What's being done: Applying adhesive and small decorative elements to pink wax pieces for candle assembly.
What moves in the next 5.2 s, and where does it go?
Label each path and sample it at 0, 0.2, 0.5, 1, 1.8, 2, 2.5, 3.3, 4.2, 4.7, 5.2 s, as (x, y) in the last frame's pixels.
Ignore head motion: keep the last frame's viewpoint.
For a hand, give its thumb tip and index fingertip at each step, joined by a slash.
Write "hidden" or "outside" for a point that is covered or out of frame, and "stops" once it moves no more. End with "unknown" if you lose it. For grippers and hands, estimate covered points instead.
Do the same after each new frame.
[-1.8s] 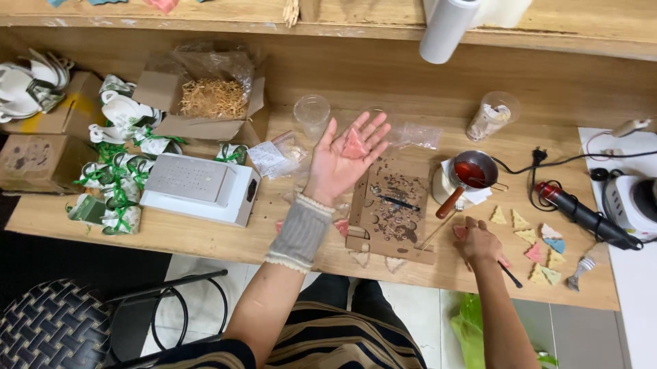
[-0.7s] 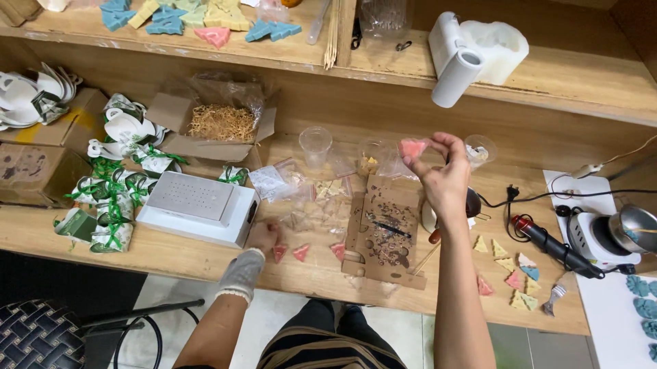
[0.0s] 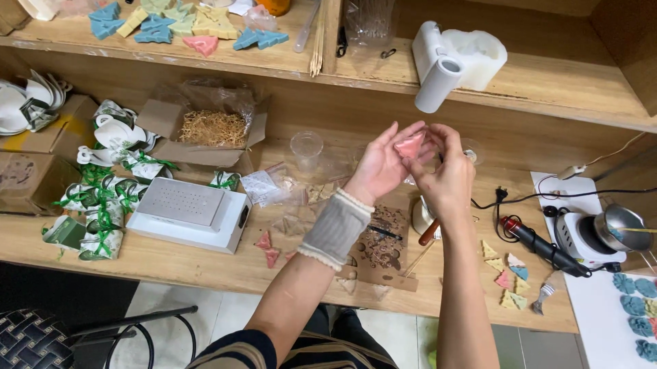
pink triangular wax piece: (409, 147) (405, 140) (409, 133) (413, 134) (411, 128) (411, 127) (414, 137) (402, 148) (402, 153) (402, 148) (387, 164)
thin black brush: hidden hidden hidden hidden hidden hidden (448, 157) (444, 161) (460, 211) (467, 235) (442, 280)
left hand: (392, 123)/(424, 124) (399, 120)/(418, 109) (400, 116)/(412, 103) (395, 121)/(403, 102) (387, 122)/(412, 105) (386, 120)/(411, 104) (397, 132)/(406, 116) (383, 125)/(403, 132) (401, 143)/(405, 136) (387, 141)/(399, 140) (378, 157)/(388, 149)
right hand: (406, 161)/(434, 127) (410, 156)/(434, 128) (419, 147)/(436, 136) (404, 151)/(431, 129) (414, 145)/(430, 118) (413, 142)/(429, 119) (424, 139)/(418, 141) (421, 141)/(424, 139) (413, 142)/(413, 141) (500, 182)/(482, 193) (434, 280)/(435, 280)

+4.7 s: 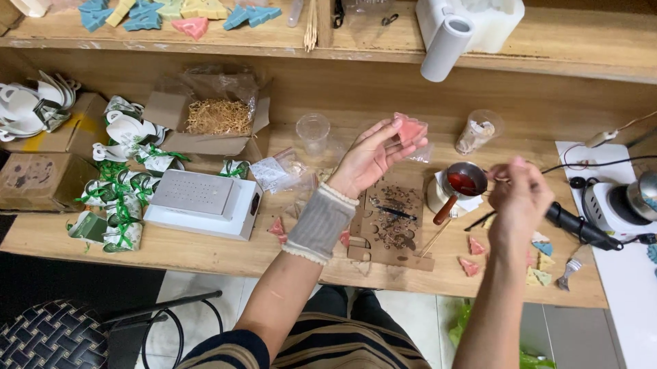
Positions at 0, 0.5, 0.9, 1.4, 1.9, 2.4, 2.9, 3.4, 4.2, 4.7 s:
pink triangular wax piece: (410, 129) (395, 146) (412, 187) (422, 197) (491, 235) (492, 232) (388, 209) (344, 199) (372, 200) (387, 202)
thin black brush: (483, 218) (457, 265) (454, 261) (449, 255) (443, 248) stops
wooden skewer: (436, 236) (436, 236) (436, 236) (436, 236) (436, 236) (436, 236) (436, 236) (436, 236) (424, 259) (452, 296)
left hand: (393, 122)/(406, 121) (384, 140)/(395, 131) (407, 188)/(414, 174) (382, 185)/(404, 180) (459, 167)/(459, 169) (460, 171)/(465, 154) (364, 190)/(394, 191) (322, 186)/(349, 179) (345, 182)/(373, 179) (373, 194)/(388, 177)
right hand: (518, 160)/(498, 173) (449, 264)/(451, 265) (439, 223)/(433, 213) (438, 203)/(432, 197) (506, 242)/(499, 239) (507, 239)/(501, 235) (402, 199)/(400, 197) (382, 225)/(387, 236) (429, 254)/(438, 247) (454, 291)/(453, 286)

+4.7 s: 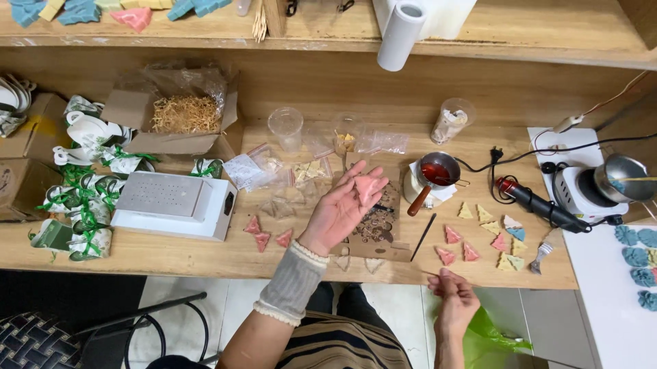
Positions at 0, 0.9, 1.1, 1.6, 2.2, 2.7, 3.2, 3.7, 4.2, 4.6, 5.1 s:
pink triangular wax piece: (365, 188) (369, 171) (368, 168) (359, 164) (363, 154) (376, 137) (375, 134) (375, 131) (377, 129) stops
wooden skewer: (439, 277) (429, 191) (441, 196) (438, 192) (434, 186) (441, 165) (442, 164) (448, 155) (447, 153) (452, 155) (452, 150)
left hand: (351, 180)/(365, 161) (352, 162)/(364, 154) (353, 160)/(365, 152) (344, 156)/(355, 144) (349, 145)/(364, 137) (362, 128)/(375, 119) (363, 123)/(377, 116) (364, 120)/(378, 113) stops
right hand: (440, 272)/(439, 267) (425, 183)/(410, 176) (418, 179)/(417, 179) (427, 181)/(439, 150) (406, 167)/(407, 164) (416, 146)/(421, 149) (418, 149)/(421, 147) (422, 140)/(423, 139) (421, 138)/(423, 137) (426, 141)/(428, 141) (420, 134)/(424, 135)

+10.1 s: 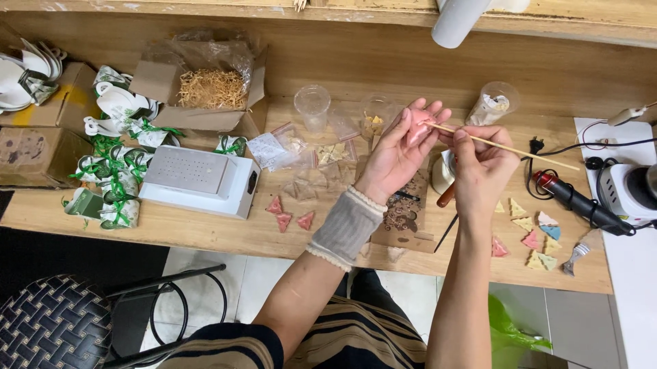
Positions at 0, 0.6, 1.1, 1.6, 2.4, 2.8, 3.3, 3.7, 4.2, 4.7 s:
pink triangular wax piece: (419, 124) (419, 124) (400, 153) (394, 168) (336, 204) (350, 207) (388, 171) (405, 109) (395, 114) (400, 115)
thin black brush: (447, 233) (447, 233) (447, 233) (447, 233) (447, 233) (460, 232) (535, 227) (551, 147) (468, 91) (468, 91)
wooden skewer: (502, 147) (501, 148) (510, 200) (505, 196) (427, 215) stops
left hand: (404, 112)/(423, 101) (404, 111)/(424, 102) (385, 140)/(404, 146) (380, 153)/(404, 150) (323, 192)/(344, 189) (337, 195)/(356, 196) (375, 157)/(397, 154) (391, 93)/(411, 88) (380, 95)/(399, 91) (386, 96)/(404, 92)
right hand: (463, 130)/(467, 130) (462, 132)/(464, 132) (492, 189)/(483, 186) (503, 204)/(483, 220) (440, 231)/(448, 234) (434, 239)/(444, 243) (486, 224)/(483, 224) (490, 143)/(492, 138) (438, 98)/(441, 98) (441, 99)/(444, 101)

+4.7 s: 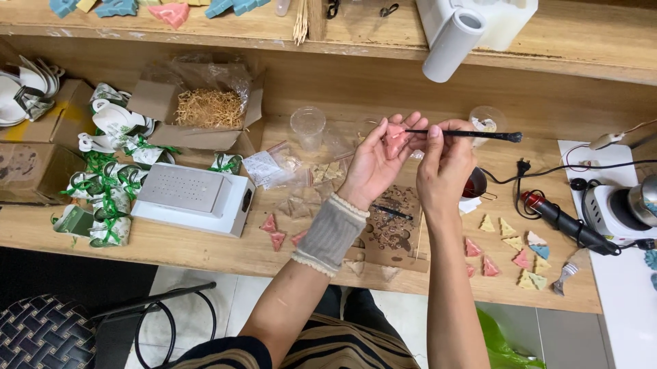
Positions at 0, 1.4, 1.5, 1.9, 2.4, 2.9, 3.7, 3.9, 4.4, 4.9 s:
pink triangular wax piece: (395, 138) (396, 144) (396, 145) (399, 146) (401, 148) (402, 147) (405, 146) (409, 146) (408, 147) (403, 147)
thin black brush: (463, 133) (468, 147) (467, 148) (469, 151) (465, 151) (466, 151) (474, 152) (482, 153) (483, 157) (468, 157)
left hand: (382, 120)/(399, 117) (382, 124)/(403, 122) (382, 124)/(404, 124) (386, 126)/(408, 127) (387, 128)/(408, 129) (390, 127)/(412, 128) (393, 125)/(416, 125) (396, 127)/(419, 128) (397, 127)/(418, 128) (390, 127)/(413, 128)
right hand: (435, 126)/(438, 128) (435, 139)/(438, 140) (435, 141)/(438, 143) (434, 143)/(437, 145) (433, 142)/(437, 144) (435, 141)/(439, 143) (439, 141)/(443, 144) (445, 142)/(446, 146) (443, 145)/(445, 148) (435, 143)/(439, 144)

